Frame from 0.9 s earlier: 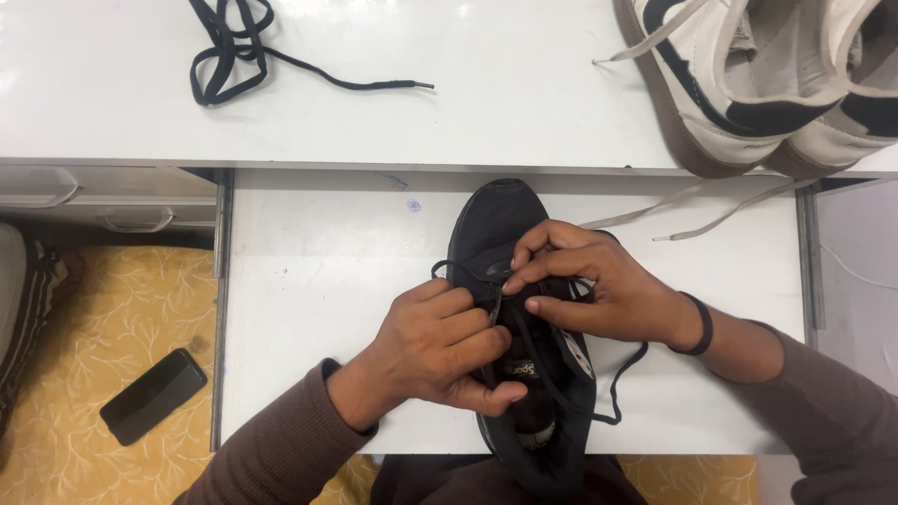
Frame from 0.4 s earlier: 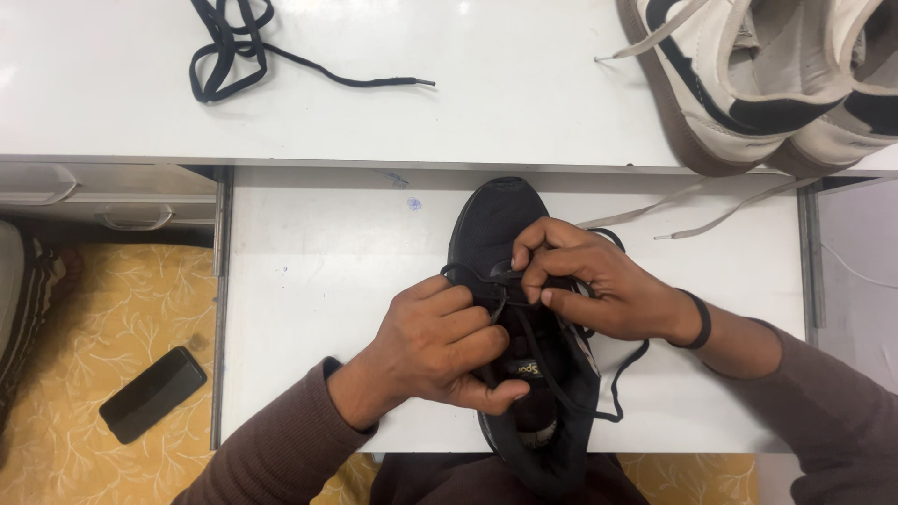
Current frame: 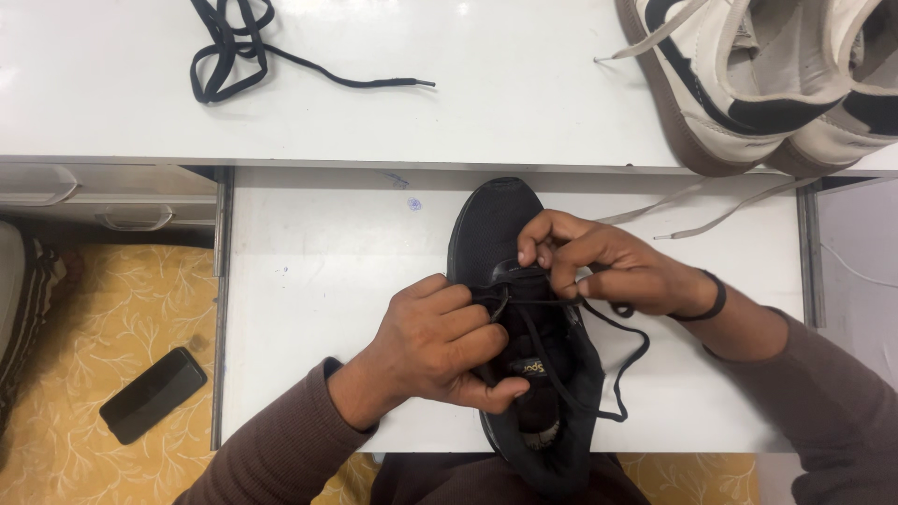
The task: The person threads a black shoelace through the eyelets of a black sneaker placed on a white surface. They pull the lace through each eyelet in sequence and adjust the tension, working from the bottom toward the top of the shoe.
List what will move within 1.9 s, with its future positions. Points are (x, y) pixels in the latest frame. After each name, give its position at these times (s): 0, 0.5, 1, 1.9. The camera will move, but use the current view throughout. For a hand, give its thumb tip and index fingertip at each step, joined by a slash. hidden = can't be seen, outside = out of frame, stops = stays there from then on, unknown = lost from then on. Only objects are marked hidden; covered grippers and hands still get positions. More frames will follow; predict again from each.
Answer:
black shoelace: (558, 302) (572, 287) (558, 287) (531, 303)
right hand: (585, 293)/(583, 304) (630, 260)/(632, 273) (562, 300)/(548, 269) (530, 309)/(528, 306)

